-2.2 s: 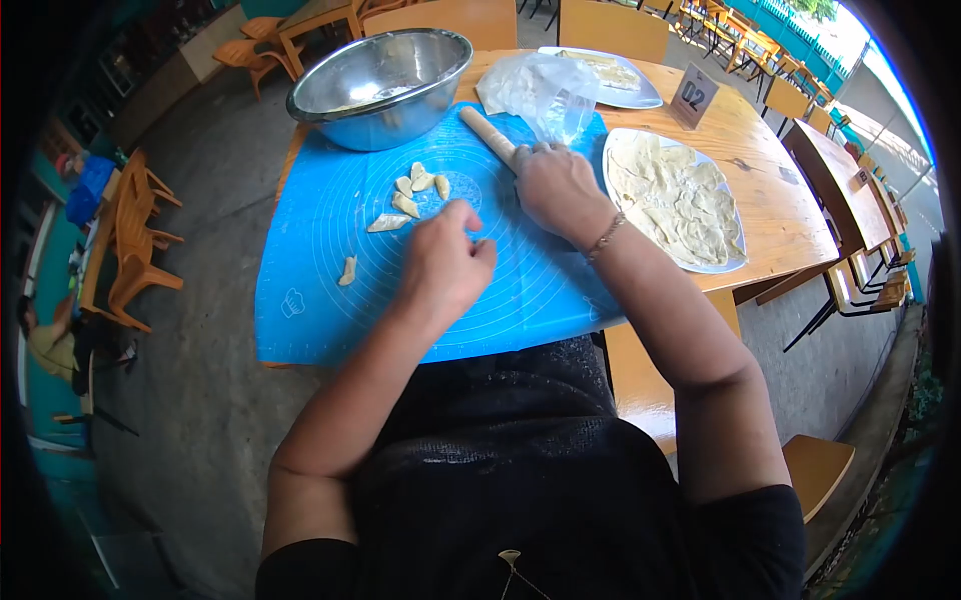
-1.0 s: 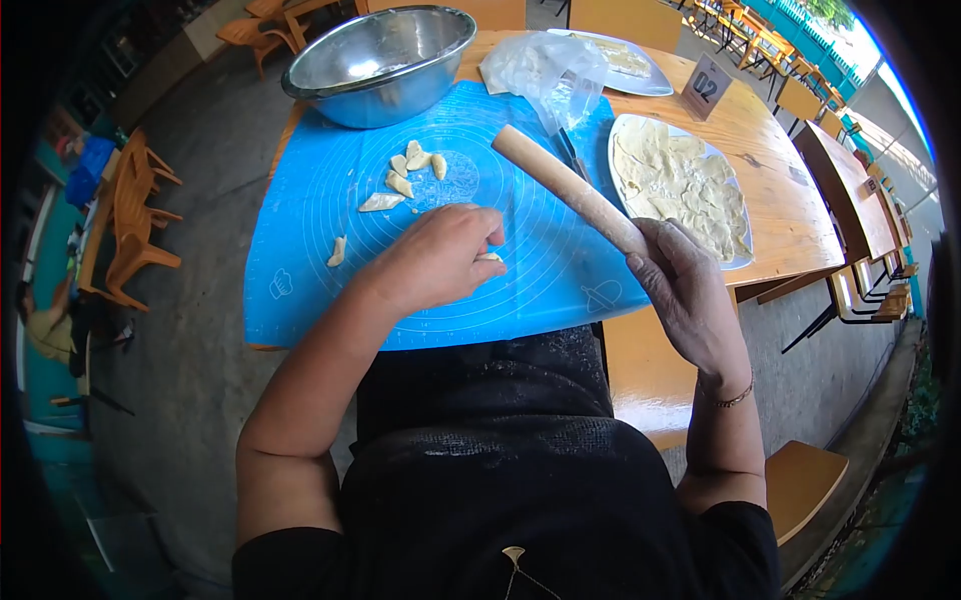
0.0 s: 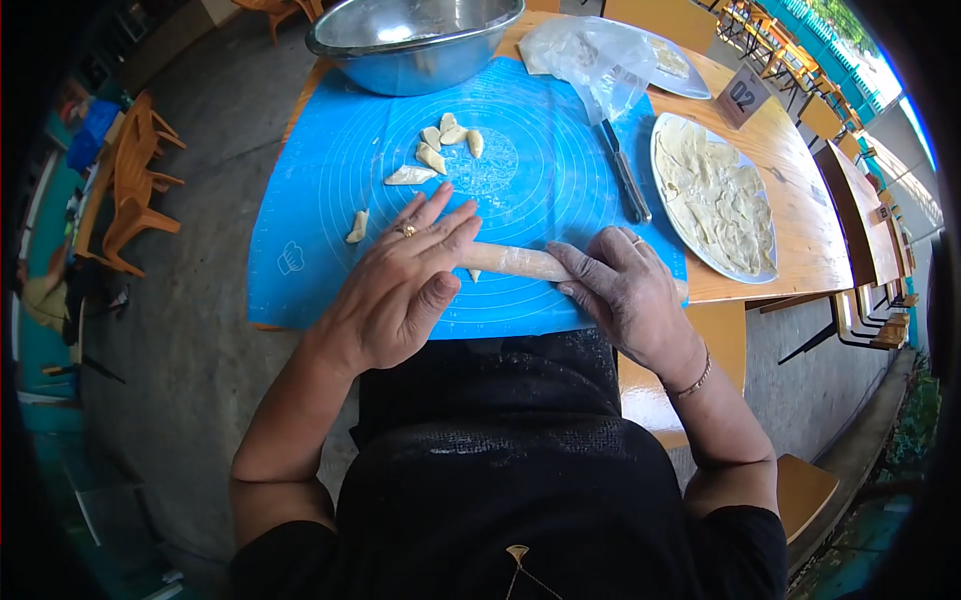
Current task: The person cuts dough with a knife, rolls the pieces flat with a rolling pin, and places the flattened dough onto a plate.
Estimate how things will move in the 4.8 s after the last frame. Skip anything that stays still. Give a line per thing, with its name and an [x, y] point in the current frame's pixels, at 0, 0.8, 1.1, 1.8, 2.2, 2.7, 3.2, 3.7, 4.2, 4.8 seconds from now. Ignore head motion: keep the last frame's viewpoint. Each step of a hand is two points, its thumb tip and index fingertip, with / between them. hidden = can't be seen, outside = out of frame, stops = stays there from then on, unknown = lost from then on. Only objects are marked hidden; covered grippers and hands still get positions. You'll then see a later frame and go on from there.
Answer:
wooden rolling pin: [538, 265] [538, 276] [537, 287] [536, 295] [531, 280] [533, 283] [528, 273] [519, 266] [520, 280] [520, 289]
small piece of dough: [475, 273] [475, 273] [475, 273] [467, 302] [466, 288] [462, 285] [459, 282] [455, 280] [460, 257] [462, 267]
left hand: [464, 280]/[479, 217] [453, 321]/[460, 249] [443, 336]/[453, 268] [477, 280]/[459, 268] [463, 241]/[457, 230] [475, 330]/[480, 282] [486, 337]/[468, 278] [480, 320]/[445, 259] [472, 327]/[463, 290] [462, 339]/[462, 308]
right hand: [570, 285]/[557, 242] [561, 303]/[545, 256] [572, 316]/[544, 274] [560, 314]/[538, 285] [547, 285]/[539, 263] [500, 256]/[503, 228] [448, 235]/[462, 157] [443, 223]/[469, 146] [451, 235]/[477, 167] [426, 287]/[459, 186]

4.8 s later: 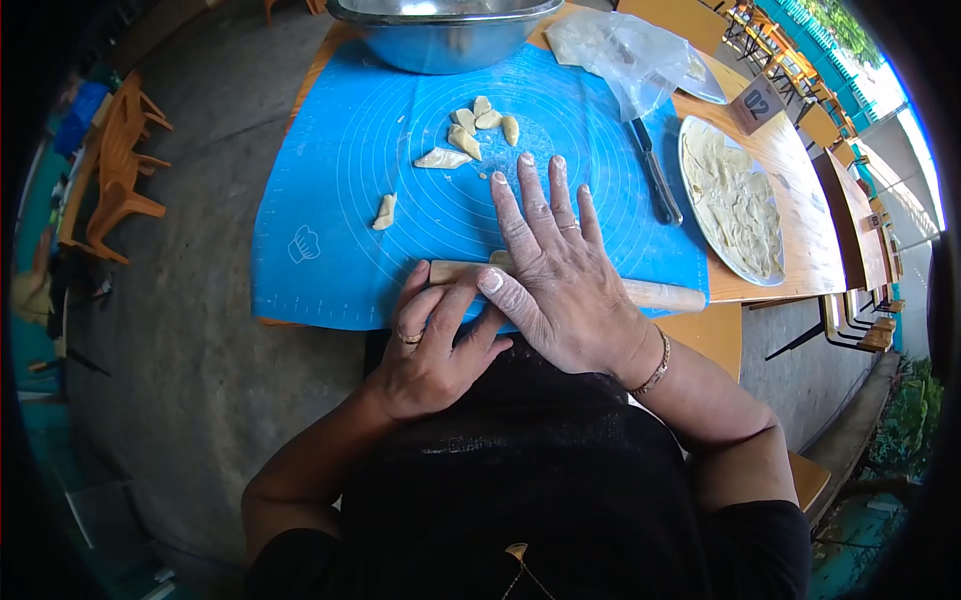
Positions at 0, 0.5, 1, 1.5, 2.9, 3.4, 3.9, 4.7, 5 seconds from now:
wooden rolling pin: [568, 285] [570, 276] [571, 253] [574, 221] [578, 275] [562, 215] [560, 186] [557, 248] [562, 258]
small piece of dough: [500, 259] [503, 286] [504, 274] [509, 262] [515, 256] [527, 271] [537, 275] stops
left hand: [495, 335]/[501, 302] [503, 346]/[503, 300] [510, 358]/[499, 299] [524, 356]/[510, 290] [476, 278]/[473, 270] [499, 281]/[497, 276] [450, 268]/[444, 268] [525, 300]/[500, 210] [521, 322]/[499, 229]
right hand: [477, 282]/[510, 174] [487, 229]/[517, 154] [485, 182]/[524, 121] [510, 115]/[541, 106] [548, 293]/[542, 251] [525, 183]/[526, 139] [567, 171]/[566, 162] [564, 243]/[555, 204] [566, 259]/[556, 210]

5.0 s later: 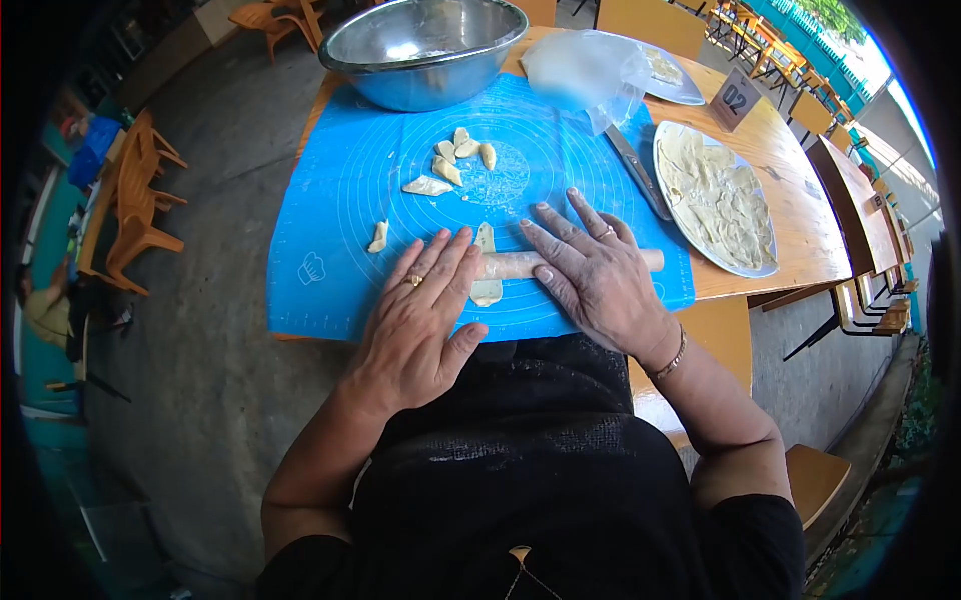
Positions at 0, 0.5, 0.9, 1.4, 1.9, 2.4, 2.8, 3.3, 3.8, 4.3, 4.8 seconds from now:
wooden rolling pin: [533, 265] [535, 287] [535, 288] [532, 269] [541, 291] [574, 293] [703, 192] [600, 249] [547, 261] [536, 274] [536, 298]
small piece of dough: [485, 279] [485, 279] [485, 279] [485, 279] [492, 264] [494, 265] [558, 250] [474, 272] [455, 274] [463, 270] [463, 270]
left hand: [493, 324]/[474, 245] [470, 343]/[469, 305] [472, 335]/[473, 307] [478, 282]/[473, 261] [490, 245]/[481, 215] [494, 250]/[481, 234] [563, 200]/[548, 161] [444, 255]/[433, 225] [424, 272]/[407, 264] [454, 279]/[451, 236] [448, 341]/[456, 299]
right hand: [540, 267]/[528, 224] [558, 323]/[533, 267] [558, 333]/[539, 275] [543, 283]/[539, 233] [572, 316]/[543, 276] [618, 298]/[614, 273] [707, 250]/[729, 220] [617, 275]/[620, 240] [556, 279]/[549, 239] [551, 292]/[526, 251] [564, 336]/[529, 298]

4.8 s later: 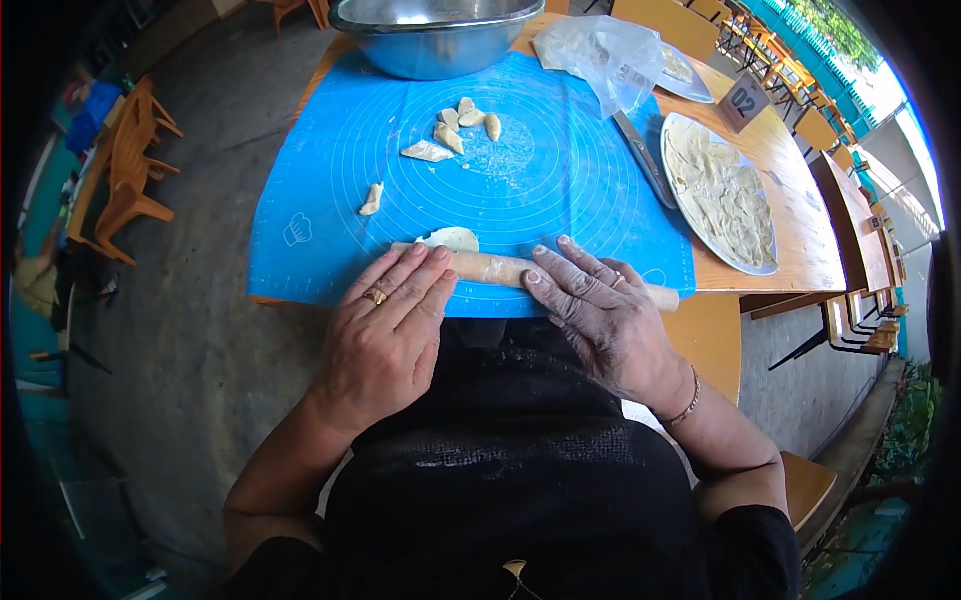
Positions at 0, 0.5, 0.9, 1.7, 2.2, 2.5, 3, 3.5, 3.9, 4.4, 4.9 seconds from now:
wooden rolling pin: [533, 274] [536, 268] [537, 263] [531, 244] [533, 271] [533, 276] [411, 315] [371, 315] [374, 316] [377, 317] [475, 405]
small piece of dough: [452, 240] [452, 240] [452, 240] [455, 243] [457, 245] [442, 252] [456, 255] [451, 268] [444, 267] [441, 256] [411, 277]
left hand: [437, 310]/[450, 265] [441, 282]/[455, 242] [445, 283]/[454, 229] [451, 265]/[449, 205] [454, 213]/[440, 202] [473, 253]/[449, 226] [470, 244]/[455, 219] [481, 237]/[456, 212] [479, 237]/[456, 212] [472, 233]/[468, 212] [457, 195]/[456, 195]
right hand: [561, 315]/[528, 269] [556, 292]/[534, 248] [557, 273]/[543, 228] [560, 244]/[550, 202] [571, 295]/[547, 250] [579, 309]/[544, 267] [552, 329]/[537, 304] [406, 323]/[404, 265] [386, 329]/[373, 285] [385, 303]/[383, 298] [444, 427]/[417, 371]

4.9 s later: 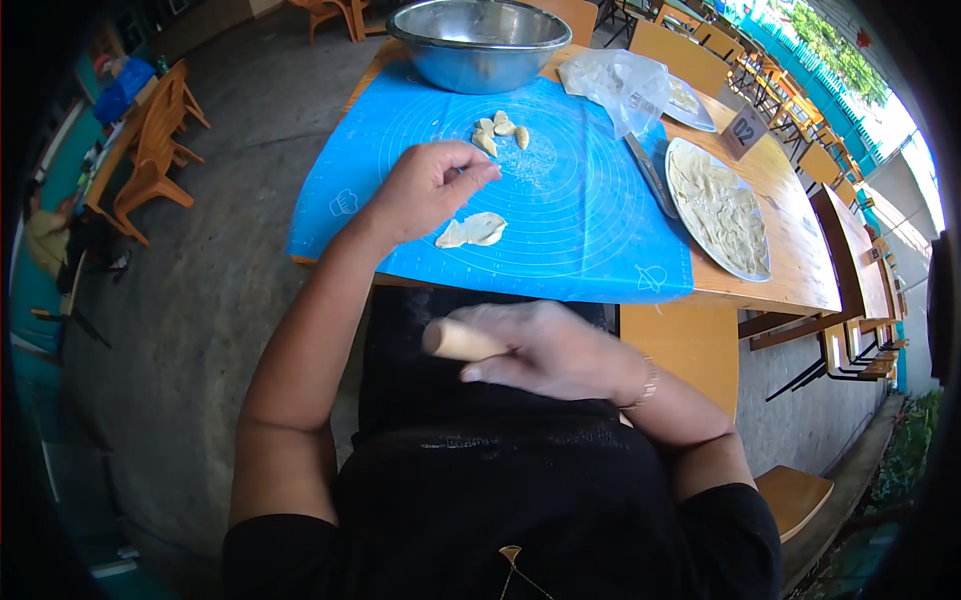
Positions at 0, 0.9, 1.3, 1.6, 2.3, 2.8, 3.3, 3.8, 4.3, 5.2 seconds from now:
wooden rolling pin: [503, 348] [534, 213] [530, 213] [534, 230] [536, 227] [535, 234] [531, 238] [536, 254] [633, 167] [640, 171]
small piece of dough: [473, 231] [473, 231] [473, 231] [473, 231] [473, 231] [473, 231] [473, 231] [473, 231] [487, 233] [490, 240]
left hand: [494, 183]/[492, 185] [375, 186]/[381, 175] [502, 180]/[490, 129] [513, 244]/[496, 168] [498, 196]/[478, 152] [491, 227]/[482, 165] [493, 245]/[481, 171] [456, 279]/[476, 210] [479, 228]/[475, 210] [480, 217]/[471, 213]
right hand: [469, 377]/[448, 325] [452, 227]/[431, 189] [523, 178]/[531, 139] [528, 215]/[550, 157] [525, 191]/[545, 145] [524, 213]/[541, 157] [521, 215]/[540, 152] [536, 275]/[537, 210] [637, 212]/[649, 187] [498, 220]/[499, 206]

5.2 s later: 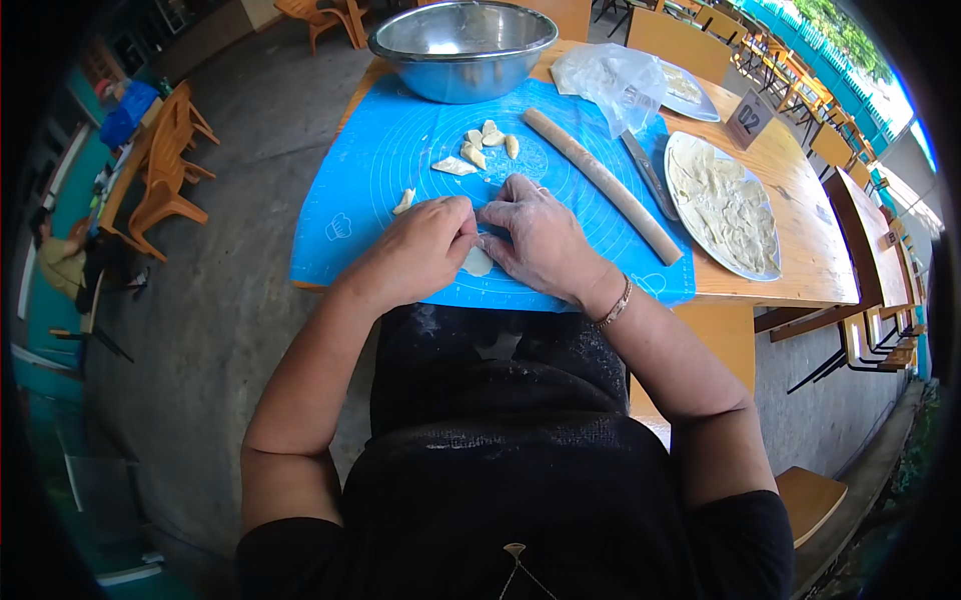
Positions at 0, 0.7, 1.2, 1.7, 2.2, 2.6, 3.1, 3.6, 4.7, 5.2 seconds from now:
small piece of dough: [478, 258] [468, 253] [489, 232] [491, 292] [529, 251] [509, 232] [485, 212] [465, 194] [450, 181] [450, 181]
left hand: [467, 235]/[459, 231] [441, 284]/[441, 262] [470, 274]/[482, 261] [500, 280]/[508, 286] [453, 194]/[456, 194] [468, 175]/[531, 152] [468, 159]/[535, 139] [494, 193]/[510, 189] [326, 206]/[304, 183] [342, 205]/[320, 186]
right hand: [487, 236]/[488, 221] [466, 238]/[464, 235] [497, 221]/[492, 196] [530, 236]/[511, 203] [541, 236]/[520, 230] [465, 244]/[511, 159] [404, 232]/[453, 121] [528, 166]/[555, 121] [629, 196]/[636, 187] [629, 195]/[637, 190]

